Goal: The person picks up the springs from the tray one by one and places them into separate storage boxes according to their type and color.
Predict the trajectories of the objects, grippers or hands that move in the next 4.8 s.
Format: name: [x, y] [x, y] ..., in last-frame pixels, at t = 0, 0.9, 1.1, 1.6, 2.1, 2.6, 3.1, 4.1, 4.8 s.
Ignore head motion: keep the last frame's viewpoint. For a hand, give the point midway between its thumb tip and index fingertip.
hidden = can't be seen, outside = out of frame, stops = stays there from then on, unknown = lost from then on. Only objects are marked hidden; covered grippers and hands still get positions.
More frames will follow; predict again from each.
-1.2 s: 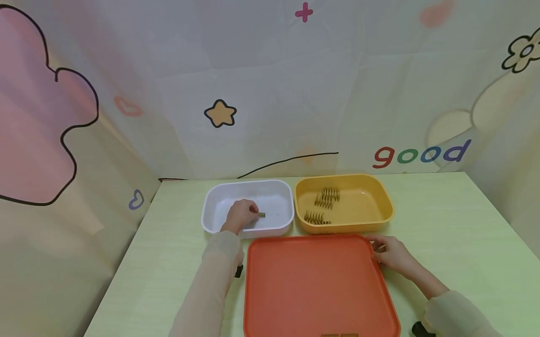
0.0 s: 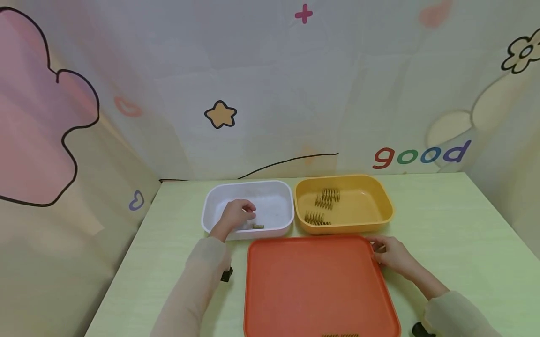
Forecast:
left hand: [259, 210] [261, 208] [263, 210] [267, 215] [272, 223] [278, 232] [285, 243] [297, 260] [308, 275]

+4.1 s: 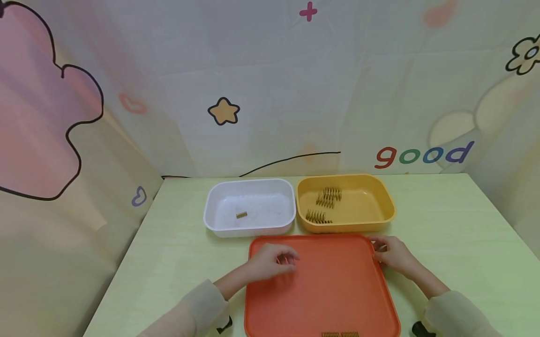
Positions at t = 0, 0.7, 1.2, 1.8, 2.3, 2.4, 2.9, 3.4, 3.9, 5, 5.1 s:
small brass spring: [331, 334] [331, 334] [331, 334] [331, 334] [331, 334] [331, 334] [331, 334] [331, 334] [332, 330] [325, 307] [324, 304]
left hand: [298, 258] [309, 273] [316, 284] [324, 298] [326, 305] [326, 307] [328, 313] [330, 317] [325, 318] [319, 297] [319, 296]

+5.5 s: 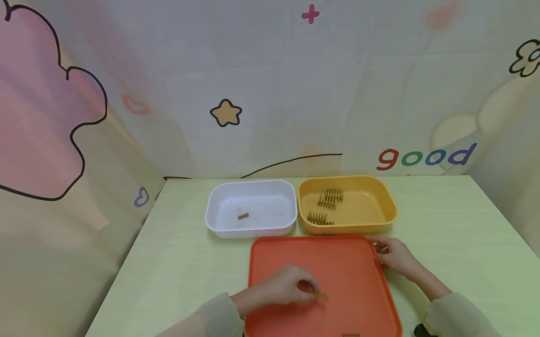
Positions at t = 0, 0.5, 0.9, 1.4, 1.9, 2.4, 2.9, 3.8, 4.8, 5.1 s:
small brass spring: [320, 296] [313, 286] [308, 278] [303, 266] [301, 257] [298, 249] [294, 241] [287, 226] [279, 219] [279, 217]
left hand: [316, 288] [310, 279] [306, 272] [301, 260] [299, 252] [297, 244] [293, 237] [286, 224] [279, 217] [278, 216]

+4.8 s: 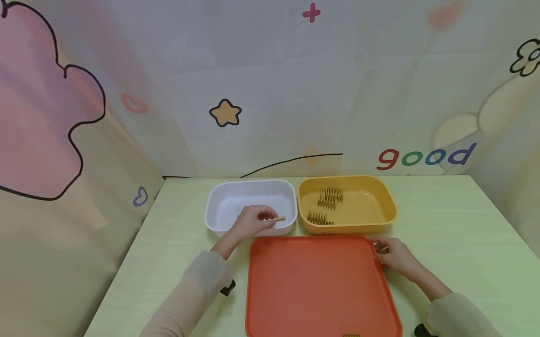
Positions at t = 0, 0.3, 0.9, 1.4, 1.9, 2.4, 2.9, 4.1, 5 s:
small brass spring: [279, 219] [279, 217] [276, 213] [274, 212] [271, 212] [269, 211] [267, 211] [262, 215] [266, 227]
left hand: [279, 217] [278, 215] [277, 212] [274, 211] [272, 211] [271, 209] [268, 210] stops

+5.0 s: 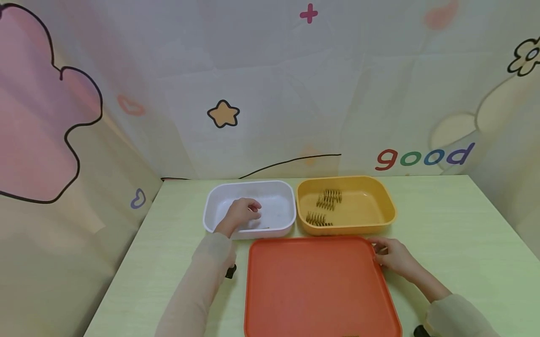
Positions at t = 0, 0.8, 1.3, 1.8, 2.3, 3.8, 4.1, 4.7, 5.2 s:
left hand: [264, 209] [265, 209] [269, 209] [275, 214] [280, 221] [300, 247] [305, 254] [313, 264] [318, 274]

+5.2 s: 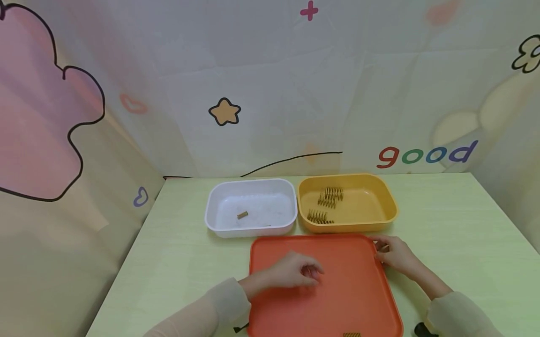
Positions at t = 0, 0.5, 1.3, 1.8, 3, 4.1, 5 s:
small brass spring: [352, 334] [352, 334] [352, 334] [352, 334] [352, 334] [351, 328] [346, 315]
left hand: [319, 272] [326, 284] [337, 297] [342, 305] [349, 318] [343, 317] [339, 303]

